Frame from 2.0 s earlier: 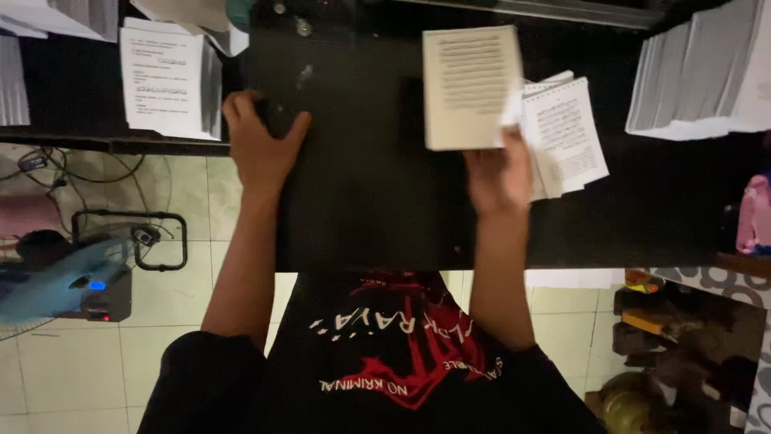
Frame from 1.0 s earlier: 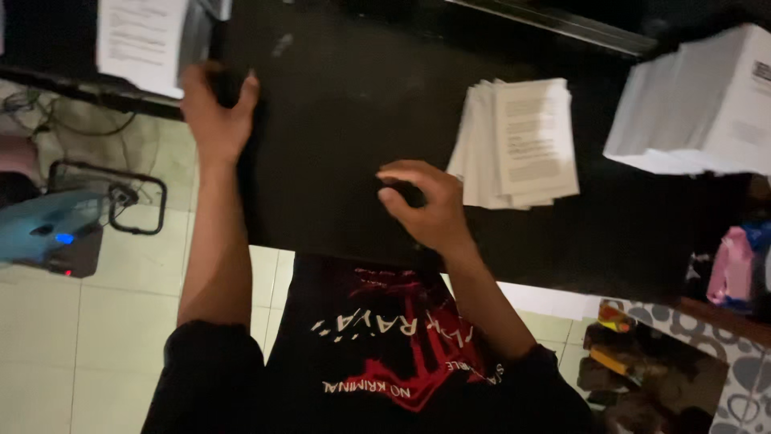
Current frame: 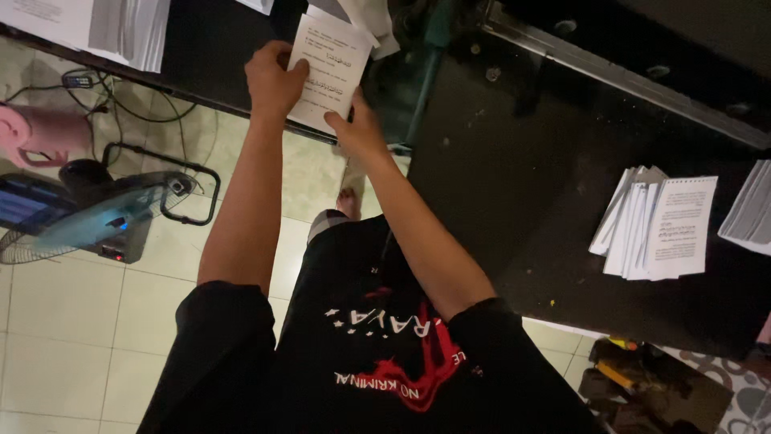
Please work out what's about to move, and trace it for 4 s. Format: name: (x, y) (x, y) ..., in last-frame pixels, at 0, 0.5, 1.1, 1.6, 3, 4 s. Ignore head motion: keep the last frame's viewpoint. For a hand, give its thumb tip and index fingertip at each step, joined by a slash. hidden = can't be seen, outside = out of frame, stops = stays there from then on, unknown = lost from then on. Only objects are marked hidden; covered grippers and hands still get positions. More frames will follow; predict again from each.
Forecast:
bundle of printed pages: (328, 71) (327, 70) (332, 71) (508, 160) (550, 198) (577, 149)
left hand: (305, 61)/(296, 52) (291, 66)/(288, 54) (294, 69)/(294, 61) (490, 183)/(494, 165) (540, 209)/(540, 194) (531, 172)/(525, 158)
right hand: (328, 114)/(335, 93) (321, 117)/(351, 87) (345, 120)/(376, 80) (502, 197)/(551, 146) (551, 212)/(555, 203) (581, 199)/(607, 173)

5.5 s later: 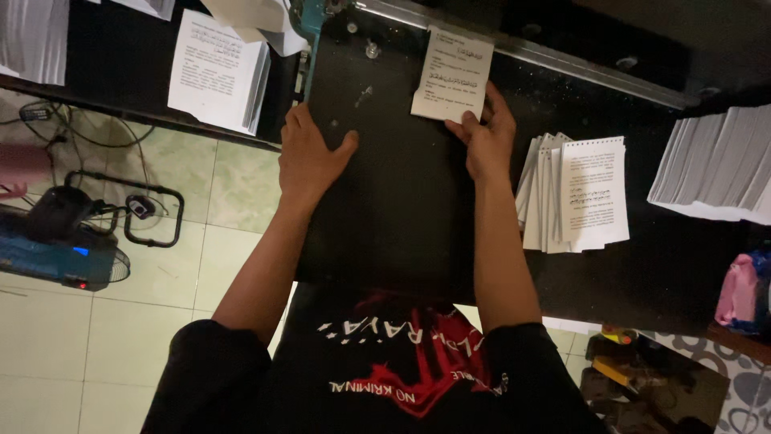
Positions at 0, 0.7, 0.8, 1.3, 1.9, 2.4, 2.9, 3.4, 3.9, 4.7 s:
bundle of printed pages: (453, 75) (454, 74) (455, 75) (506, 124) (607, 184) (615, 190) stops
bundle of printed pages: (214, 70) (214, 70) (214, 70) (214, 70) (214, 70) (229, 79) (231, 77) (230, 75) (228, 68) (411, 147)
left hand: (355, 132)/(307, 106) (357, 135)/(308, 109) (356, 135)/(312, 109) (353, 136)/(314, 105) (195, 90)/(190, 91) (206, 69)/(197, 55) (210, 75)/(201, 64) (206, 73)/(195, 65) (190, 76)/(188, 59) (378, 151)/(378, 133)
right hand: (468, 115)/(492, 86) (469, 114)/(492, 85) (468, 123)/(489, 89) (517, 187)/(538, 163) (562, 211)/(569, 204) (230, 110)/(264, 87) (231, 110)/(249, 89) (233, 109)/(232, 88) (234, 108)/(230, 99) (399, 164)/(438, 110)

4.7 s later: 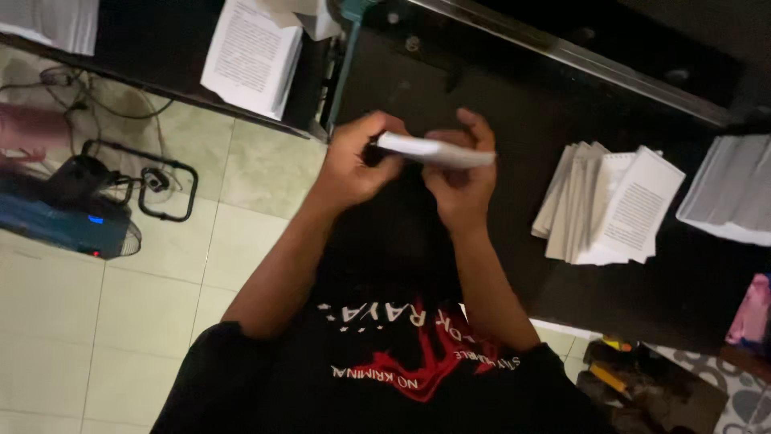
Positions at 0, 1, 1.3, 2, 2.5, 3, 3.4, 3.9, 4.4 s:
bundle of printed pages: (434, 151) (449, 147) (469, 131) (482, 96) (490, 73) (489, 72) (490, 73) (728, 196) (640, 209)
left hand: (400, 154)/(401, 135) (442, 155)/(436, 147) (454, 151)/(453, 142) (376, 118)/(356, 108) (388, 132)/(357, 106) (387, 133)/(358, 109) (388, 133)/(359, 111) (383, 129)/(357, 109) (227, 70)/(209, 50)
right hand: (419, 166)/(464, 114) (454, 173)/(457, 161) (468, 180)/(507, 149) (492, 143)/(518, 114) (500, 118)/(527, 85) (501, 117)/(527, 84) (504, 121)/(528, 89) (695, 253)/(720, 248) (526, 195)/(528, 177)

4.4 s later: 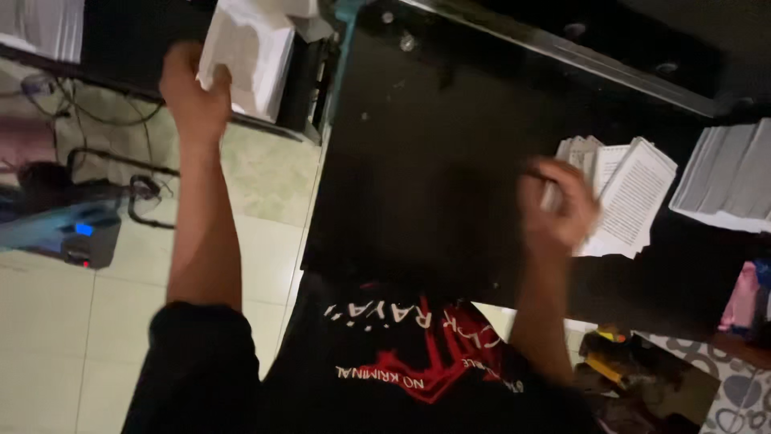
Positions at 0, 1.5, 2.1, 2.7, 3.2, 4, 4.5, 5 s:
bundle of printed pages: (245, 55) (194, 68) (452, 151) (458, 172) (472, 160) (483, 91) (488, 73) (489, 75)
left hand: (222, 68)/(204, 49) (181, 96)/(169, 68) (426, 171)/(432, 149) (434, 176)/(436, 167) (448, 171)/(449, 155) (369, 124)/(343, 110) (381, 128)/(350, 106) (387, 128)/(355, 110)
right hand: (525, 184)/(527, 167) (325, 139)/(333, 93) (443, 181)/(458, 159) (452, 183)/(458, 174) (464, 187)/(499, 160) (495, 139)/(521, 115) (501, 113)/(522, 88) (502, 115)/(524, 90)

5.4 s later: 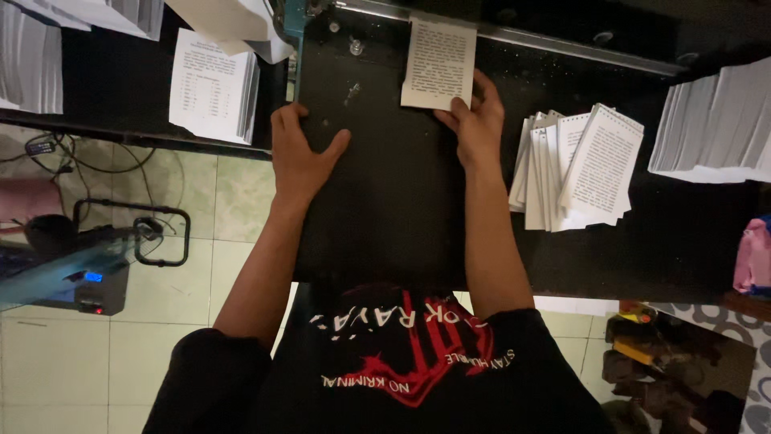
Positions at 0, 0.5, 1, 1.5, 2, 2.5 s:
bundle of printed pages: (438, 65) (535, 101) (594, 144) (591, 161) stops
left hand: (344, 133)/(309, 117) (337, 130)/(302, 115) (246, 118)/(229, 114) (184, 97)/(183, 87) (178, 97)/(179, 84) (172, 101)/(172, 88)
right hand: (454, 100)/(472, 74) (545, 152)/(573, 137) (552, 179)/(563, 165) (217, 122)/(237, 105) (214, 124)/(222, 107) (216, 126)/(219, 117)

